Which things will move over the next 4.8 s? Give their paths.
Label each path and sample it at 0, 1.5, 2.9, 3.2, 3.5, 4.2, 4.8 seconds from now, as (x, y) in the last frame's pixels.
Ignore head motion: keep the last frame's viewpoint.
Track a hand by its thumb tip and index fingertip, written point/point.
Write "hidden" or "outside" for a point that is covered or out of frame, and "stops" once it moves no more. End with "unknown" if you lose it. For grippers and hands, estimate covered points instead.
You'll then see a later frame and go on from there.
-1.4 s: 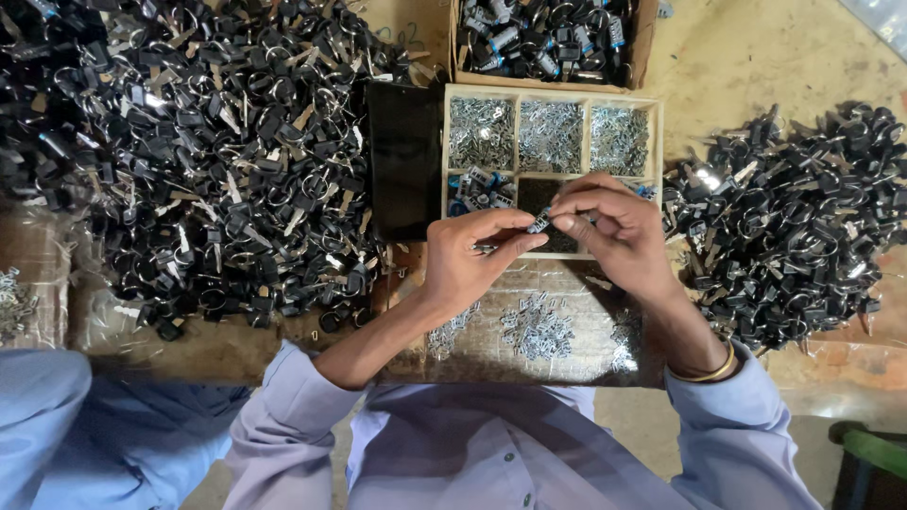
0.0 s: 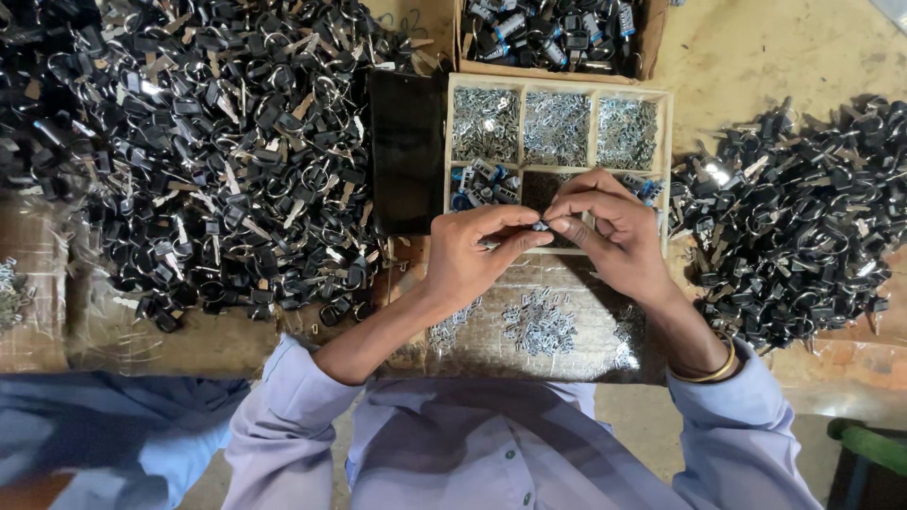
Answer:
right hand: (556, 227)/(551, 212) (558, 227)/(547, 211) (571, 221)/(562, 209) (566, 225)/(558, 212) (566, 217)/(564, 199) (583, 209)/(581, 196) (570, 222)/(569, 207)

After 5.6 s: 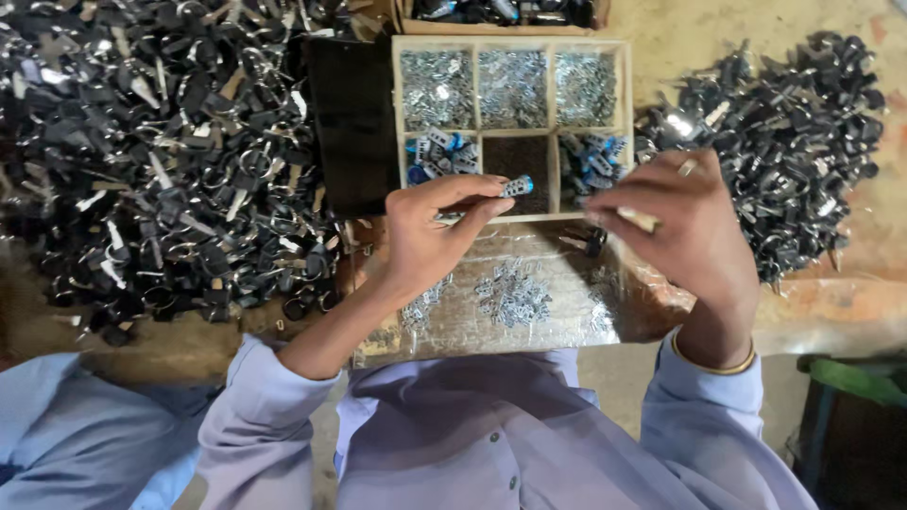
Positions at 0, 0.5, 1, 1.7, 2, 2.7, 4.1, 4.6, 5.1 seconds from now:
silver lock cylinder with blue cap: (516, 187) (467, 271) (491, 362) (501, 349) (502, 351) (499, 350) stops
left hand: (504, 201)/(500, 183) (456, 288)/(441, 273) (484, 373)/(478, 353) (494, 362)/(487, 348) (494, 365)/(489, 351) (494, 364)/(486, 348) stops
right hand: (594, 219)/(597, 208) (575, 284)/(580, 271) (551, 355)/(578, 325) (527, 357)/(528, 348) (517, 361)/(528, 346) (540, 373)/(545, 363) (567, 360)/(583, 337) (575, 350)/(586, 340) (530, 359)/(535, 353)

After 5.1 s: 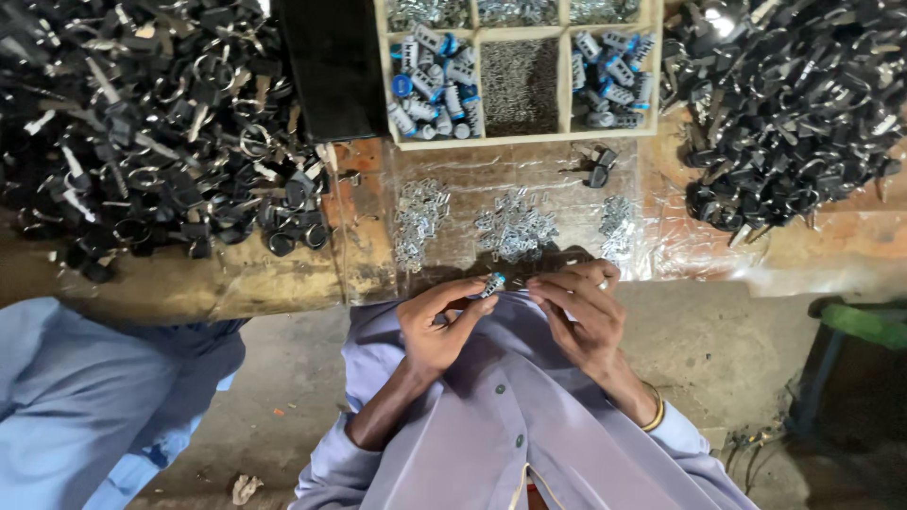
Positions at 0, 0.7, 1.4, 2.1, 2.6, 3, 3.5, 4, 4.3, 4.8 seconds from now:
silver lock cylinder with blue cap: (492, 285) (473, 286) (469, 287) (406, 295) (410, 295) (415, 298) (424, 297) (417, 304) (394, 308) (393, 309)
left hand: (486, 301)/(478, 285) (470, 302)/(460, 287) (466, 303)/(458, 288) (402, 311)/(391, 299) (407, 314)/(397, 300) (414, 316)/(400, 301) (424, 311)/(410, 299) (416, 318)/(404, 305) (398, 321)/(382, 311) (396, 323)/(380, 314)
right hand: (531, 295)/(536, 288) (511, 300)/(511, 298) (484, 297)/(486, 282) (446, 277)/(429, 254) (447, 312)/(438, 280) (452, 315)/(442, 301) (440, 311)/(432, 302) (428, 317)/(436, 304) (419, 317)/(410, 300) (445, 312)/(443, 308)

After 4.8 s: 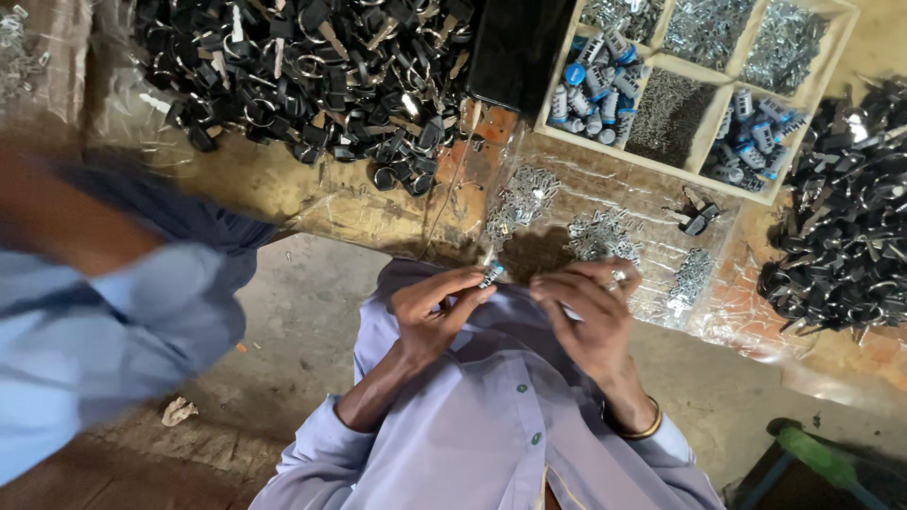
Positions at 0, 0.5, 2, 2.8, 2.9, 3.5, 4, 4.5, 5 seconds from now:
silver lock cylinder with blue cap: (490, 275) (556, 284) (582, 287) (579, 290) (583, 294) (582, 322) (592, 331) (645, 452) hidden
black-headed keys on ring: (699, 218) (699, 218) (699, 218) (699, 218) (699, 218) (706, 228) (616, 313) (620, 374) hidden
left hand: (487, 289)/(477, 275) (548, 300)/(543, 283) (570, 299)/(567, 283) (562, 302)/(568, 289) (566, 305)/(571, 294) (576, 324)/(584, 308) (581, 331)/(598, 319) (577, 380)/(570, 338) (552, 351)/(549, 315)
right hand: (534, 296)/(537, 290) (598, 287)/(604, 275) (649, 318)/(668, 308) (582, 309)/(601, 297) (578, 310)/(600, 295) (724, 245)/(757, 232) (624, 334)/(636, 319) (671, 437)/(670, 429) outside

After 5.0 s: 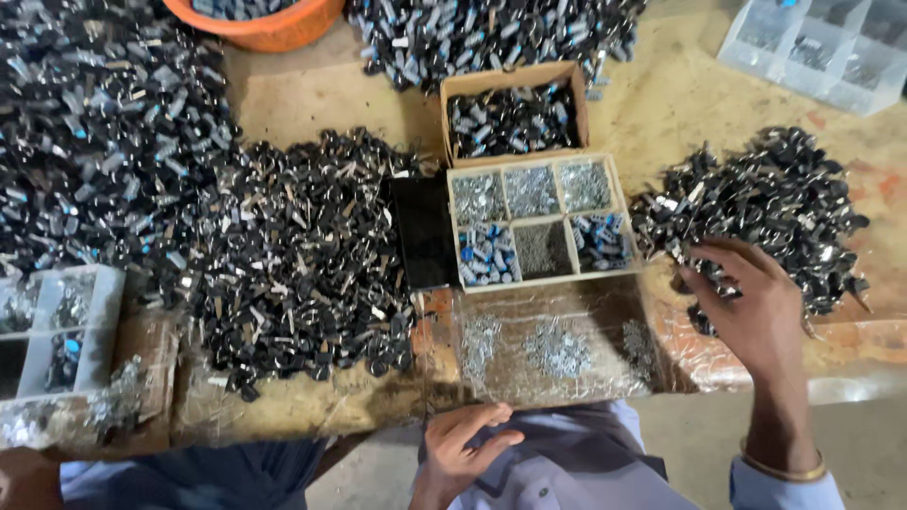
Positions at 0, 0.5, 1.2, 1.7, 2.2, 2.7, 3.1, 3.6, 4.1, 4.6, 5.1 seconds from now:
silver lock cylinder with blue cap: hidden hidden hidden hidden hidden hidden (540, 244) (522, 242) stops
black-headed keys on ring: hidden hidden hidden hidden (697, 266) (643, 284) hidden hidden hidden hidden hidden
left hand: (518, 436)/(500, 408) (454, 357)/(447, 336) (357, 278)/(353, 276) (389, 268)/(383, 272) (598, 277)/(596, 265) (627, 248)/(618, 247) (537, 255)/(538, 234) (519, 254)/(516, 234) stops
right hand: (692, 279)/(698, 257) (711, 289)/(723, 280) (709, 256)/(714, 236) (718, 247)/(721, 237) (705, 279)/(706, 268) (638, 295)/(642, 277) (610, 276)/(609, 264) (539, 244)/(531, 232) (542, 235)/(540, 224) (535, 229)/(537, 221) (527, 238)/(519, 231)

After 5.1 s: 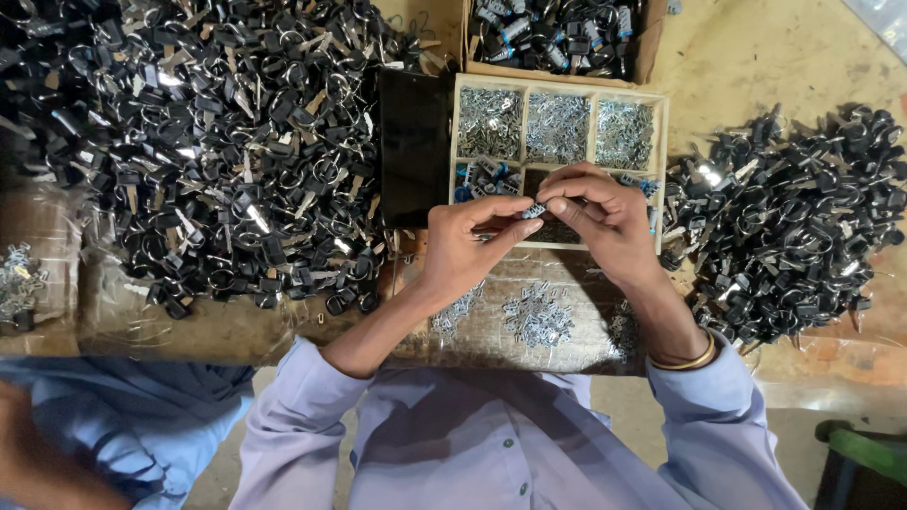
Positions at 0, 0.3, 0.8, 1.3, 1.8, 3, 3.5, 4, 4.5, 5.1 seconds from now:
right hand: (550, 207)/(542, 197) (542, 210)/(534, 200) (555, 201)/(557, 188) (564, 189)/(578, 178) (545, 220)/(538, 209) (542, 212)/(541, 200) (546, 210)/(541, 199) (543, 217)/(538, 206) (552, 208)/(554, 191) (570, 187)/(570, 173)

